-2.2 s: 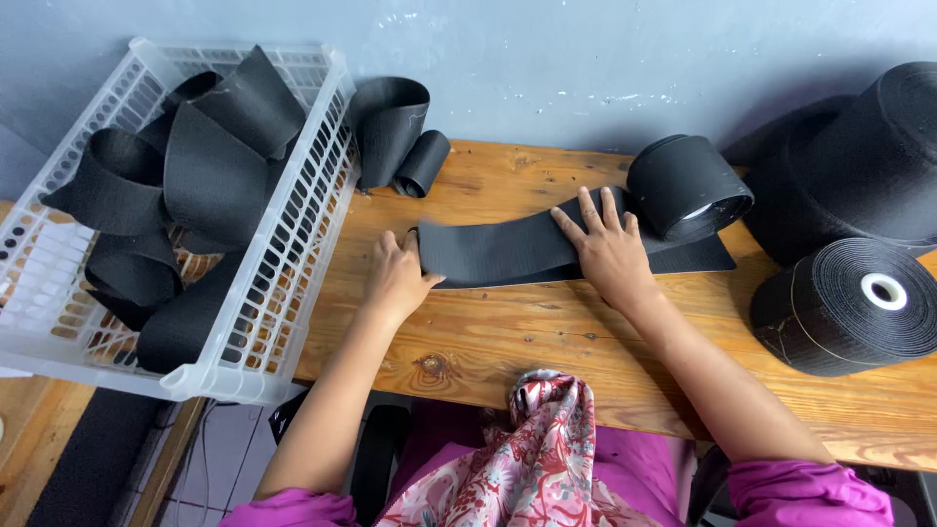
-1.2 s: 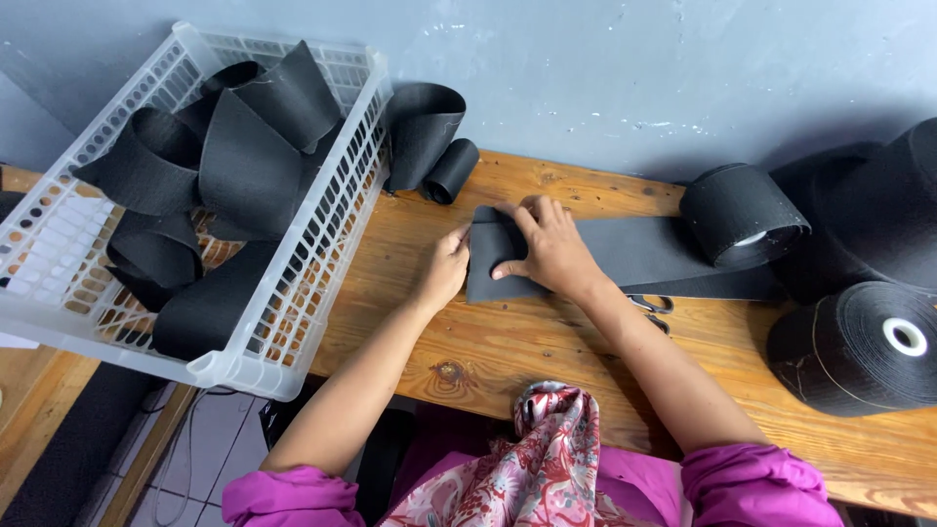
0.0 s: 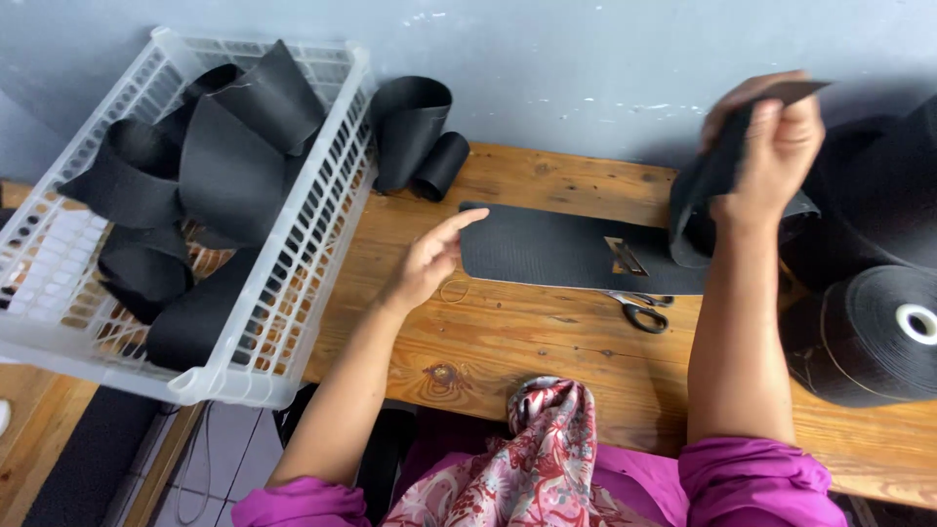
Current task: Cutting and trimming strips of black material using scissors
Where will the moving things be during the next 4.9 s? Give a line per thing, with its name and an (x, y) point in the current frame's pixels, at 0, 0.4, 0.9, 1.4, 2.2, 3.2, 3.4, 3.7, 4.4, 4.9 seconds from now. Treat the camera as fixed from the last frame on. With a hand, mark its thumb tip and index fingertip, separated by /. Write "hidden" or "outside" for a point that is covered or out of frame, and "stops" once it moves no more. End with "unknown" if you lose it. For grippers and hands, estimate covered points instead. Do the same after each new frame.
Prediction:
black strap roll with loose end: (710, 190) (702, 199) (649, 228) (647, 238) (710, 125) (633, 167) (628, 180) (630, 172) (644, 174) (646, 174)
black cutout strip with white printed backing: (622, 255) (543, 210) (532, 273) (525, 261) (526, 220) (588, 272) (667, 256) (683, 250) (687, 246) (693, 245)
left hand: (460, 256)/(483, 215) (428, 159)/(425, 150) (427, 204)/(424, 198) (399, 198)/(400, 203) (394, 203)/(388, 207) (467, 234)/(476, 230) (465, 235)/(477, 228) (464, 233)/(476, 227) (460, 234)/(475, 232) (468, 237)/(476, 240)
right hand: (767, 99)/(742, 110) outside/(923, 28) (651, 139)/(684, 117) (636, 201)/(660, 155) (733, 63)/(813, 18) (508, 199)/(504, 190) (485, 211)/(484, 199) (487, 214)/(489, 202) (483, 217)/(487, 205) (480, 220)/(484, 208)

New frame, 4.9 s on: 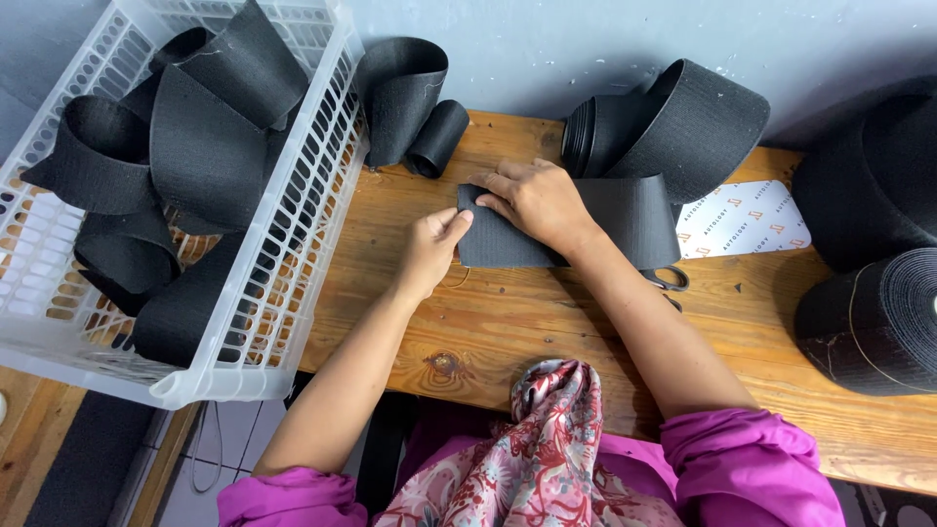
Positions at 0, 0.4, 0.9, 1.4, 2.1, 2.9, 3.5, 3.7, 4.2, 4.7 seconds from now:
black strap roll with loose end: (662, 146) (638, 157) (622, 164) (637, 188) (709, 224) (751, 202) (763, 203) (764, 204) (766, 200) (759, 198)
black cutout strip with white printed backing: (710, 224) (687, 234) (648, 255) (586, 258) (545, 259) (552, 281) (623, 210) (612, 208) (561, 203) (453, 188)
black-handled scissors: (659, 280) (659, 280) (659, 280) (659, 280) (659, 280) (659, 280) (589, 319) (610, 352) (624, 358) (624, 358)
left hand: (466, 217)/(475, 219) (447, 207)/(431, 230) (420, 200)/(410, 222) (416, 199)/(406, 223) (387, 199)/(384, 209) (390, 201)/(392, 199) stops
right hand: (479, 200)/(483, 186) (684, 83)/(676, 52) (621, 132)/(613, 78) (627, 172)/(629, 104) (727, 119)/(721, 98) (643, 302)/(656, 240) (580, 357)/(581, 316) (611, 382)/(606, 347) (645, 301)/(641, 248) (618, 303)/(616, 224)

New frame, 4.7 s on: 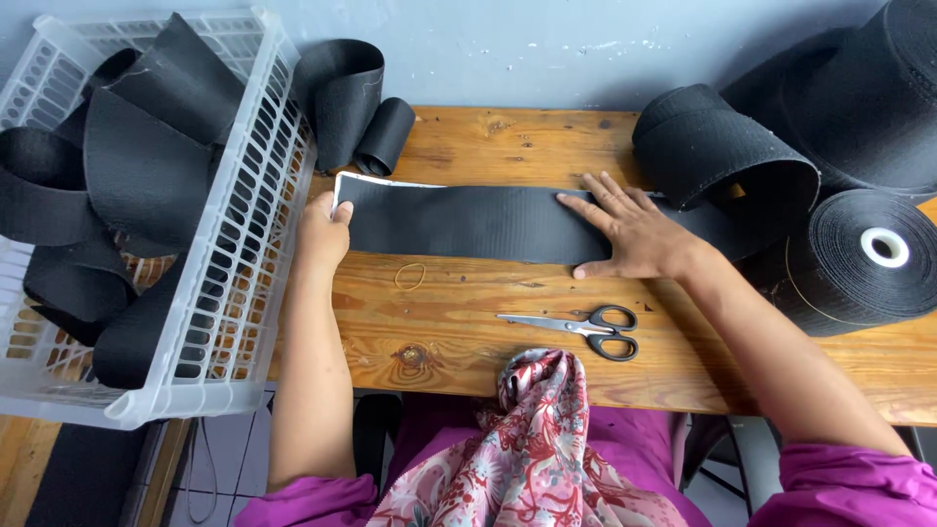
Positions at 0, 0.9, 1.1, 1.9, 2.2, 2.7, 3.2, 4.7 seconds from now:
black strap roll with loose end: (691, 161) (688, 160) (688, 161) (690, 161) (686, 159) (580, 196) (816, 192) (409, 177)
black cutout strip with white printed backing: (403, 183) (479, 262) (440, 262) (504, 196) (461, 260) (530, 252) (546, 152) (599, 107)
left hand: (347, 203)/(342, 198) (348, 206)/(346, 205) (350, 208)/(350, 208) (326, 208)/(324, 205) (296, 174)/(305, 168) (206, 145)/(209, 124) (360, 91)/(381, 87) (445, 230)/(391, 136)
right hand: (574, 277)/(564, 201) (586, 272)/(578, 211) (551, 278)/(541, 212) (570, 239)/(560, 208) (520, 211)/(516, 168) (483, 138)/(474, 113) (670, 56)/(668, 13) (756, 29)/outside

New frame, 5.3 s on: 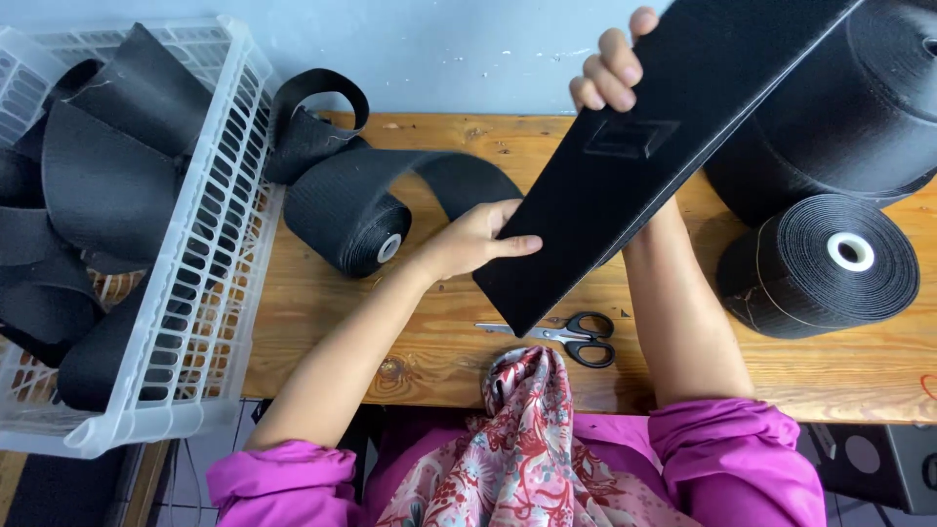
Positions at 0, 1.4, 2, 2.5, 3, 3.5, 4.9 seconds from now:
black strap roll with loose end: (351, 205) (342, 227) (327, 236) (346, 228) (351, 226) (352, 215) (324, 213)
black cutout strip with white printed backing: (632, 139) (593, 236) (603, 201) (644, 197) (681, 185) (675, 177) (628, 195)
left hand: (538, 246)/(549, 221) (479, 274)/(474, 257) (499, 252)/(486, 241) (517, 238)/(504, 233) (523, 227)/(504, 211) (519, 222)/(493, 217) (471, 231)/(477, 203)
right hand: (669, 45)/(647, 30) (682, 193)/(710, 165) (681, 155)/(712, 127) (724, 164)/(756, 138) (763, 159)/(798, 134) (762, 155)/(796, 136) (775, 165)/(788, 160)

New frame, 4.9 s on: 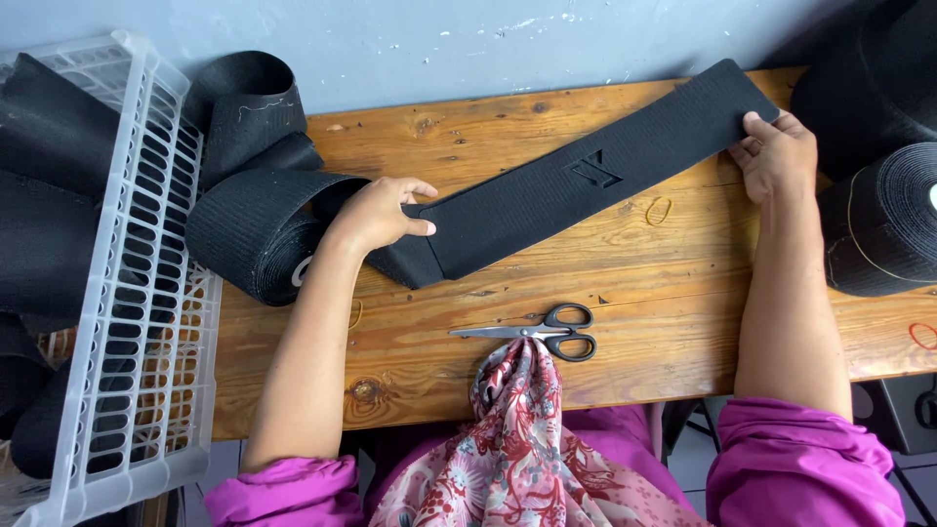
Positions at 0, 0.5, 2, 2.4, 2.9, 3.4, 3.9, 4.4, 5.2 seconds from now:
black strap roll with loose end: (271, 234) (264, 239) (270, 236) (258, 243) (266, 242) (267, 240) (254, 242) (253, 248) (247, 247)
black cutout strip with white printed backing: (593, 171) (586, 172) (588, 181) (586, 179) (597, 179) (609, 191) (592, 194) stops
left hand: (431, 232)/(435, 200) (421, 232)/(441, 212) (445, 219)/(450, 198) (423, 218)/(433, 206) (436, 218)/(445, 208) (452, 237)/(451, 221) (424, 243)/(425, 225) (423, 238)/(421, 231) (428, 242)/(427, 233)
right hand: (744, 119)/(757, 112) (723, 130)/(750, 104) (482, 248)/(474, 202) (478, 246)/(467, 202) (471, 244)/(459, 203) (469, 256)/(461, 217) (694, 140)/(719, 114) (719, 132)/(743, 118) (738, 125)/(737, 115)

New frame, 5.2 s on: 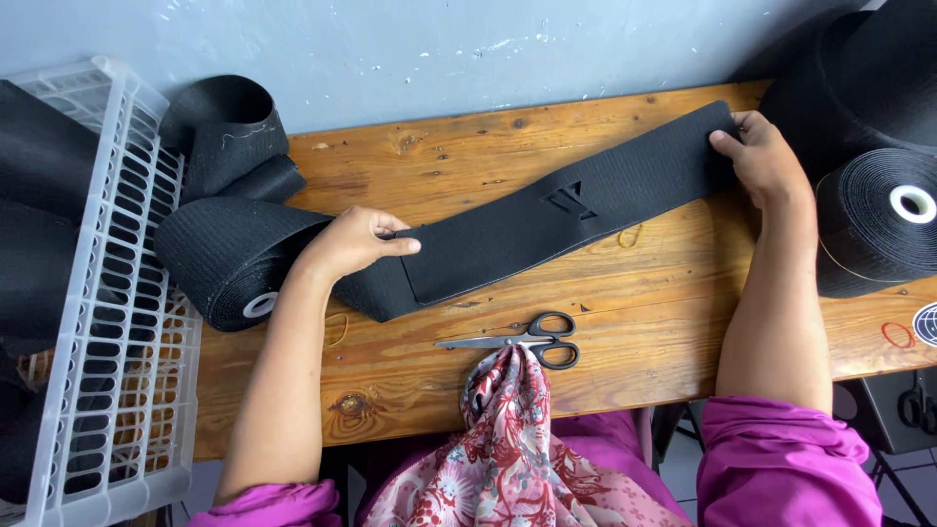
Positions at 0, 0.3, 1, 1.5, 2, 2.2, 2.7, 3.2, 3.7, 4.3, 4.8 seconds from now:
left hand: (415, 250)/(414, 242) (408, 252)/(409, 239) (386, 253)/(389, 257) (420, 258)/(404, 239) (405, 252)/(396, 244) (407, 251)/(396, 245) (411, 259)/(402, 250) (414, 262)/(404, 254) (413, 259)/(412, 246) (413, 260)/(411, 249) (412, 253)/(406, 232)

